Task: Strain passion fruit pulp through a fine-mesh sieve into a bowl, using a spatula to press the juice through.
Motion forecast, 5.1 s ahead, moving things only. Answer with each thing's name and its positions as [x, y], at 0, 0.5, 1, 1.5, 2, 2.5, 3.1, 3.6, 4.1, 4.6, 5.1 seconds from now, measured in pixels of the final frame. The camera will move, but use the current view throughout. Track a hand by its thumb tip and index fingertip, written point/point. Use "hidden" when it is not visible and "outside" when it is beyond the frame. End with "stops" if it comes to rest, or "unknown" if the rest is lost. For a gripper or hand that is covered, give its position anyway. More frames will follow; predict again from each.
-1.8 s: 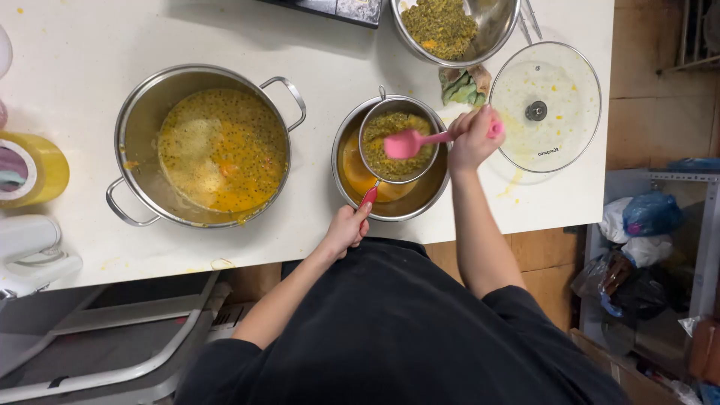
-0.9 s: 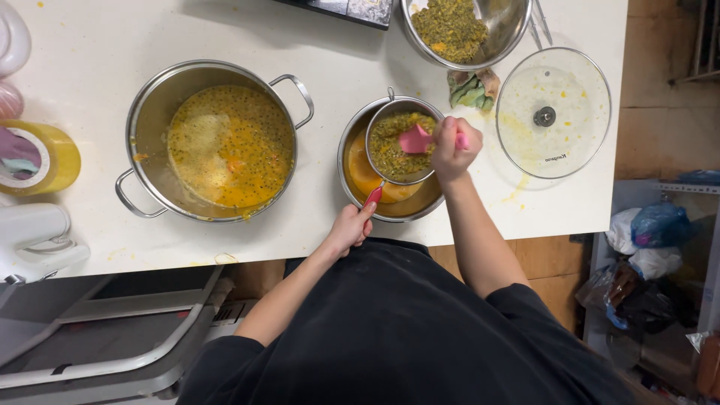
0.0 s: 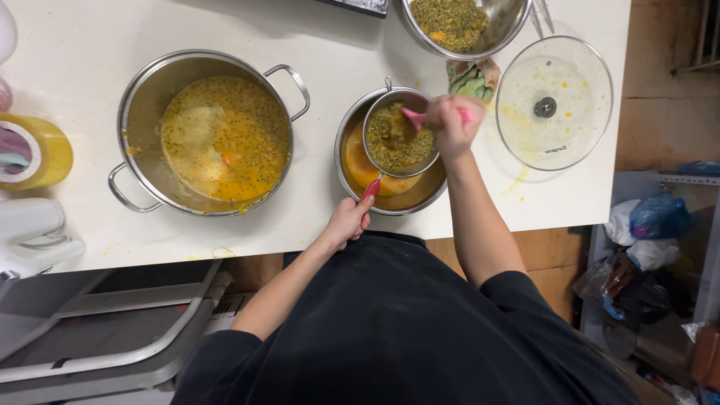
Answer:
pink silicone spatula: [428, 118] [453, 108] [392, 166] [459, 137] [466, 127] [460, 123] [435, 125] [427, 122] [431, 130] [448, 117] [469, 121]
right hand: [445, 104]/[444, 125] [486, 45]/[475, 70] [369, 207]/[393, 193] [499, 100]/[491, 128] [537, 94]/[511, 126] [535, 95]/[511, 119] [457, 117]/[448, 132] [457, 92]/[453, 114] [473, 101]/[467, 124] [460, 108]/[465, 126] [532, 93]/[518, 122]

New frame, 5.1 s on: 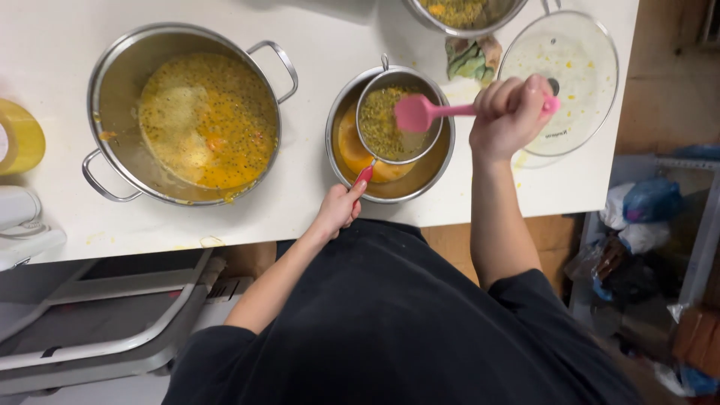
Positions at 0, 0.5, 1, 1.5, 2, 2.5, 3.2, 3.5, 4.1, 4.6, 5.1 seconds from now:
pink silicone spatula: [465, 109] [455, 96] [451, 109] [436, 112] [429, 114] [436, 110] [458, 112] [439, 114] [477, 109] [399, 121] [454, 121]
right hand: [531, 81]/[515, 110] [527, 76]/[503, 101] [497, 85]/[485, 106] [510, 71]/[488, 98] [498, 73]/[481, 96] [501, 66]/[486, 91] [519, 75]/[505, 106] [499, 75]/[485, 101] [548, 86]/[530, 114] [397, 109]/[407, 128] [472, 92]/[470, 114]

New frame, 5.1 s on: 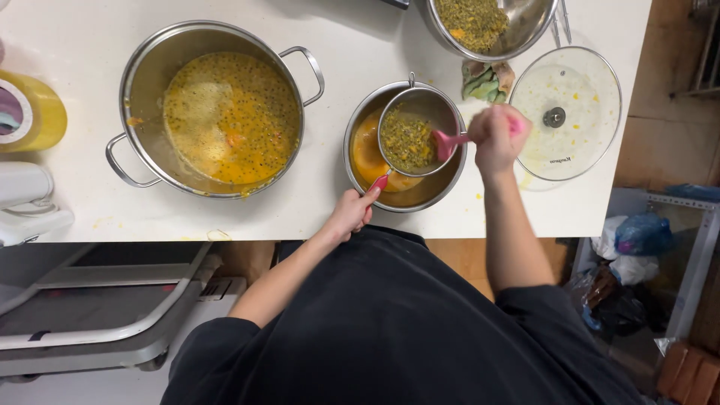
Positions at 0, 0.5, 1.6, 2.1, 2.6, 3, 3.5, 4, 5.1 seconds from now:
pink silicone spatula: [466, 137] [470, 138] [440, 111] [460, 104] [386, 147] [462, 119] [474, 128] [477, 120] [449, 123]
right hand: [486, 112]/[482, 132] [553, 124]/[520, 147] [481, 86]/[467, 108] [498, 28]/[482, 44] [359, 182]/[382, 171] [469, 110]/[467, 133] [555, 108]/[530, 130] [544, 90]/[526, 118] [482, 80]/[475, 105]

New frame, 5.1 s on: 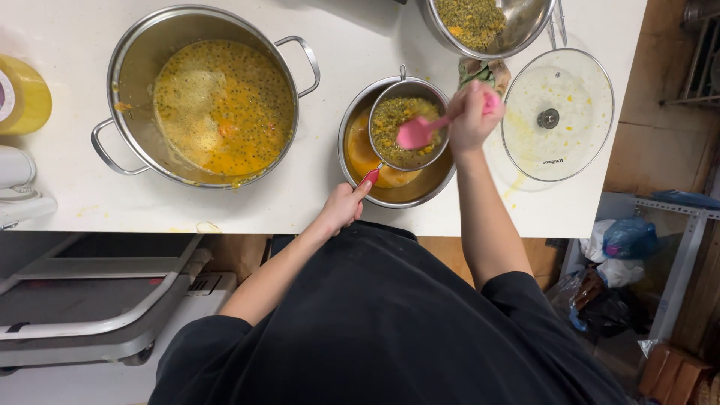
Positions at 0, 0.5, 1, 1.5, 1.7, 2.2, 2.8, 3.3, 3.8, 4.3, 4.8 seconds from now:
pink silicone spatula: [443, 121] [453, 113] [449, 124] [440, 130] [465, 116] [447, 121] [456, 124] [461, 125] [454, 130] [442, 126] [437, 130]
right hand: [478, 79]/[470, 104] [487, 79]/[478, 107] [488, 88]/[477, 115] [492, 88]/[482, 114] [517, 78]/[503, 104] [502, 75]/[489, 107] [500, 85]/[488, 112] [510, 92]/[495, 118] [528, 99]/[507, 128] [512, 95]/[493, 116] [496, 96]/[484, 117]

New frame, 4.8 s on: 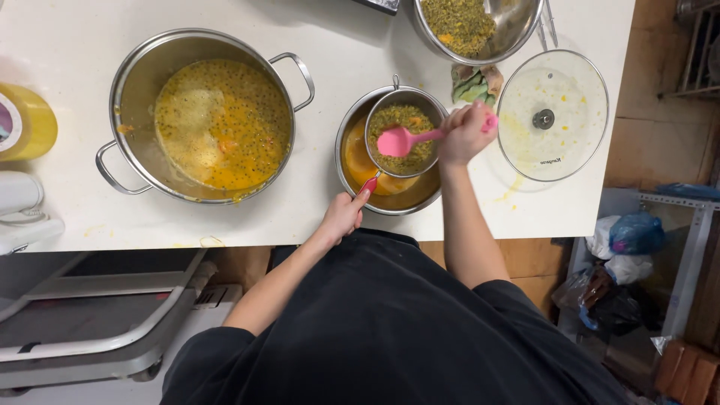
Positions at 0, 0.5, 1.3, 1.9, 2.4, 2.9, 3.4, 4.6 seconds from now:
pink silicone spatula: [430, 136] [445, 136] [433, 131] [455, 131] [434, 131] [428, 133] [440, 137] [425, 143]
right hand: [486, 100]/[475, 121] [491, 101]/[479, 120] [493, 98]/[479, 118] [512, 96]/[495, 120] [490, 105]/[474, 128] [482, 102]/[467, 124] [491, 111]/[478, 135] [446, 132]/[440, 151]

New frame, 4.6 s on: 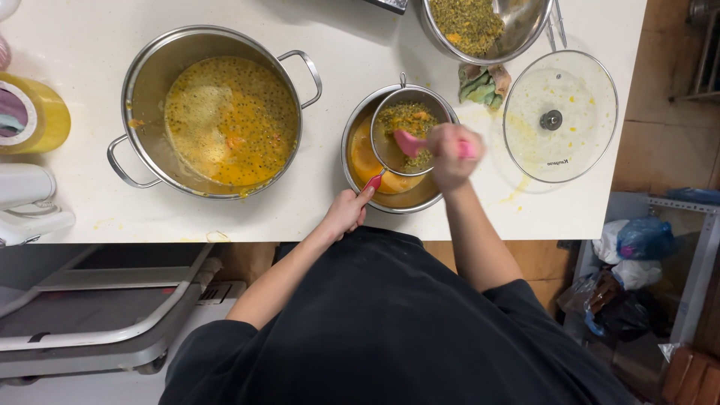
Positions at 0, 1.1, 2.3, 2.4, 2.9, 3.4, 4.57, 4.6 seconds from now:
pink silicone spatula: [428, 144] [442, 135] [435, 149] [455, 130] [467, 109] [382, 132] [438, 142] [445, 144]
right hand: [449, 132]/[443, 152] [461, 120]/[466, 143] [467, 152]/[467, 170] [491, 132]/[482, 152] [494, 51]/[481, 80] [363, 145]/[393, 142] [486, 132]/[480, 154] [493, 136]/[487, 157]

